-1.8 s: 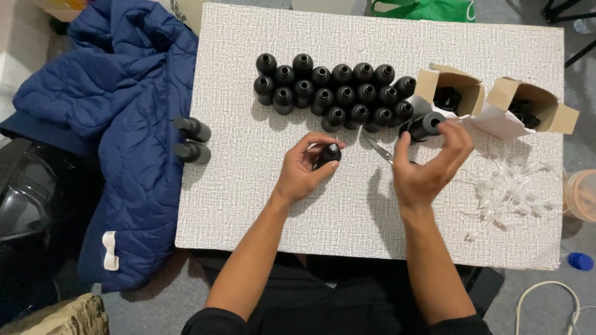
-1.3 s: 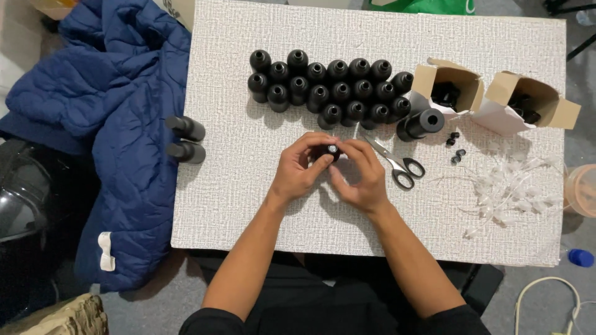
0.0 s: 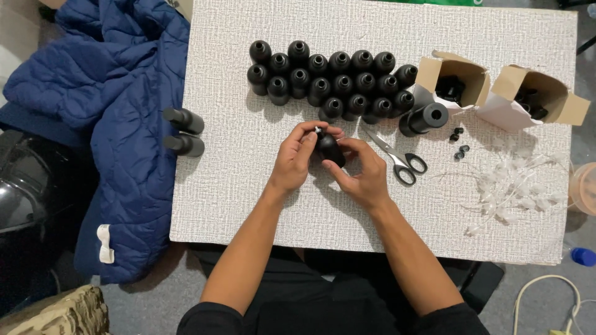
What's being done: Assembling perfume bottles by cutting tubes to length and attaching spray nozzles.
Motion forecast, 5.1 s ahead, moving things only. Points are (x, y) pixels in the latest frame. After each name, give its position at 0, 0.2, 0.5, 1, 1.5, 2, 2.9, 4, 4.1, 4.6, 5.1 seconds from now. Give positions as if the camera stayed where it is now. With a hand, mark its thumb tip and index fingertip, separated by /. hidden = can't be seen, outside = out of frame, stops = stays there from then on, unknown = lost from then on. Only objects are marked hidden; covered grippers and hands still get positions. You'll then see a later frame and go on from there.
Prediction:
black perfume bottle: (330, 149) (331, 148) (330, 148) (332, 149) (327, 149) (327, 155) (322, 155) stops
small black spray nozzle: (453, 138) (453, 138) (453, 138) (453, 138) (453, 138) (453, 138) (353, 142) (347, 146) (347, 146) (341, 139) (334, 132)
left hand: (313, 132)/(326, 122) (310, 132)/(322, 124) (309, 132)/(318, 122) (325, 139)/(328, 126) (343, 163)/(337, 133) (336, 168)/(335, 143) (336, 161)/(338, 139) (336, 163)/(340, 143) (336, 163)/(340, 143) (335, 156)/(339, 132) (326, 146)/(336, 125)
right hand: (322, 159)/(339, 142) (325, 157)/(340, 141) (322, 164)/(340, 140) (321, 168)/(345, 143) (394, 143)/(392, 144) (450, 143)/(464, 142) (351, 146)/(361, 138) (348, 150)/(353, 145) (348, 150)/(353, 144) (333, 161)/(345, 137) (306, 185)/(337, 128)

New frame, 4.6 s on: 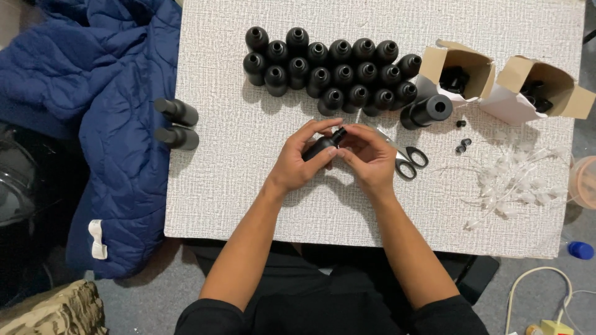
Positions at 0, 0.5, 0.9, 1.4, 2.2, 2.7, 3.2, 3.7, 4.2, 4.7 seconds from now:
small black spray nozzle: (342, 131) (335, 124) (336, 124) (340, 126) (339, 131) (338, 129) (338, 129) (340, 130) (334, 117) (321, 121)
left hand: (335, 149)/(340, 123) (326, 139)/(336, 116) (325, 137)/(335, 118) (327, 137)/(337, 124) (332, 139)/(336, 132) (330, 138)/(334, 130) (330, 139)/(334, 132) (339, 147)/(335, 131) (319, 138)/(334, 124) (318, 137)/(333, 127)
right hand: (333, 154)/(346, 128) (305, 178)/(338, 119) (306, 169)/(338, 115) (309, 167)/(338, 119) (307, 170)/(336, 125) (307, 170)/(338, 124) (307, 171)/(336, 125) (309, 168)/(338, 124) (317, 160)/(348, 122) (321, 158)/(327, 136)

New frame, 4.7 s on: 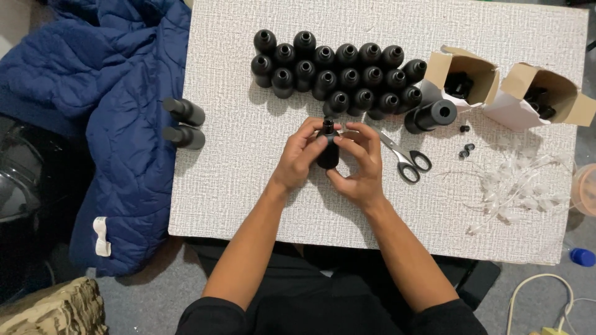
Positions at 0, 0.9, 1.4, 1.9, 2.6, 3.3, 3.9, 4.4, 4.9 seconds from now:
small black spray nozzle: (328, 122) (332, 134) (335, 136) (335, 133) (345, 137) hidden hidden hidden hidden
black bottle cap: hidden hidden hidden (568, 77) (363, 129) (350, 138) (343, 129) (342, 130) (346, 133)
left hand: (325, 138)/(340, 129) (319, 140)/(338, 128) (323, 144)/(342, 129) (325, 141)/(343, 127) (332, 142)/(342, 132) (326, 151)/(340, 122) (324, 146)/(345, 114) (325, 144)/(347, 116) (330, 149)/(352, 118)
right hand: (327, 159)/(334, 137) (391, 136)/(403, 120) (557, 94)/(561, 81) (569, 82)/(578, 71) (365, 134)/(375, 116) (354, 143)/(359, 129) (313, 172)/(351, 117) (312, 172)/(348, 118) (310, 174)/(347, 121)

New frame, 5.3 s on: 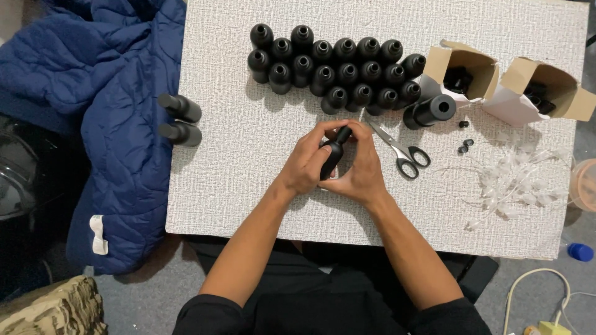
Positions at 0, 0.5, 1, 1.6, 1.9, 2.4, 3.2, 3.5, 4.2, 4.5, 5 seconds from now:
black perfume bottle: (331, 159) (331, 160) (330, 161) (331, 162) (329, 152) (330, 144) (191, 84) (190, 86) stops
black bottle cap: (344, 134) (342, 136) (341, 138) (341, 139) (340, 127) (333, 117) (171, 72) (173, 72) (168, 76) stops
black perfume bottle: (334, 100) (334, 100) (334, 100) (334, 100) (334, 100) (334, 100) (334, 100) (334, 100) (334, 100) (334, 100) (322, 126)
left hand: (327, 148)/(349, 122) (328, 149)/(347, 126) (326, 150)/(344, 130) (327, 149)/(345, 126) (334, 144)/(341, 115) (342, 143)/(330, 108) (192, 89)/(169, 69) (195, 92)/(176, 66) (297, 104)/(284, 92) (343, 118)/(321, 96) (334, 138)/(321, 110)
right hand: (308, 174)/(343, 125) (309, 174)/(341, 129) (308, 174)/(339, 131) (310, 172)/(340, 128) (317, 161)/(348, 118) (322, 153)/(340, 127) (336, 149)/(336, 142) (337, 149)/(336, 144) (341, 142)/(341, 141) stops

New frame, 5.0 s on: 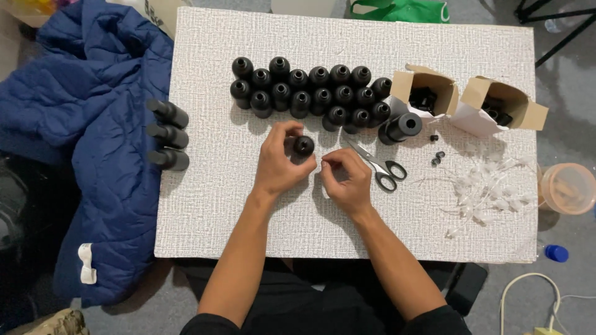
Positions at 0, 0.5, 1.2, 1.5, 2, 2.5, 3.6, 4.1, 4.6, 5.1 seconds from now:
black perfume bottle: (303, 147) (302, 162) (290, 147) (282, 148) (274, 146) stops
clear spray pump with tube: hidden hidden hidden (471, 169) (544, 170) (356, 179) (315, 197) (324, 199) (319, 195) (321, 189)
black-handled scissors: (376, 166) (376, 166) (376, 166) (376, 166) (376, 166) (376, 166) (376, 166) (378, 166) (370, 175) (339, 180)
left hand: (315, 157)/(301, 132) (309, 171)/(320, 154) (297, 156)/(303, 131) (287, 152)/(295, 131) (279, 149)/(288, 136) (328, 173)/(335, 167) (341, 171)/(344, 164) (336, 164)/(338, 166) (328, 158)/(333, 161) (323, 154)/(328, 157)
right hand: (324, 161)/(322, 160) (328, 159)/(326, 160) (453, 162)/(466, 161) (466, 165)/(471, 168) (561, 157)/(564, 160) (389, 161)/(387, 156) (341, 169)/(347, 166) (388, 178)/(399, 171) (378, 193)/(381, 188) (334, 199)/(341, 192)

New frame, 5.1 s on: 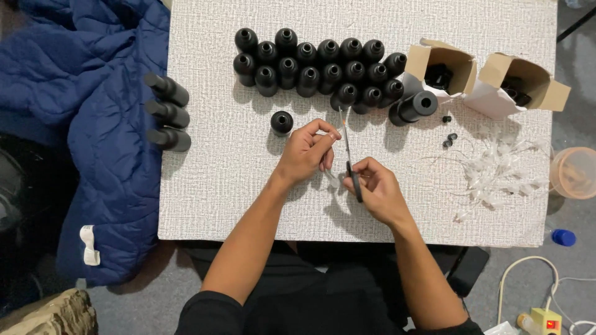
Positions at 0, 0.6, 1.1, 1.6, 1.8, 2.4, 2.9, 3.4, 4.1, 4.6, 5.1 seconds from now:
black perfume bottle: (281, 122) (281, 122) (281, 122) (281, 122) (281, 122) (281, 122) (281, 122) (281, 122) (281, 122) (306, 124) (308, 123)
clear spray pump with tube: (329, 171) (325, 172) (323, 172) (322, 173) (322, 173) (327, 174) (337, 175) (343, 158) (369, 127) (364, 108) (367, 113)
black-handled scissors: (349, 162) (344, 159) (344, 159) (345, 159) (344, 158) (359, 148) (378, 139) (372, 138) stops
left hand: (333, 134)/(338, 137) (331, 134)/(335, 139) (332, 136)/(335, 141) (333, 136)/(335, 141) (333, 136)/(335, 141) (334, 133)/(337, 137) (334, 130)/(337, 136) (330, 128)/(336, 129) (300, 124)/(279, 104) (317, 126)/(307, 114) (320, 126)/(311, 112)
right hand: (343, 182)/(350, 175) (336, 177)/(344, 175) (336, 177)/(344, 175) (337, 177)/(345, 175) (337, 177)/(345, 176) (358, 168)/(366, 161) (390, 152)/(392, 148) (361, 157)/(363, 139) (382, 135)/(386, 119) (381, 124)/(385, 117) (384, 127)/(388, 120)

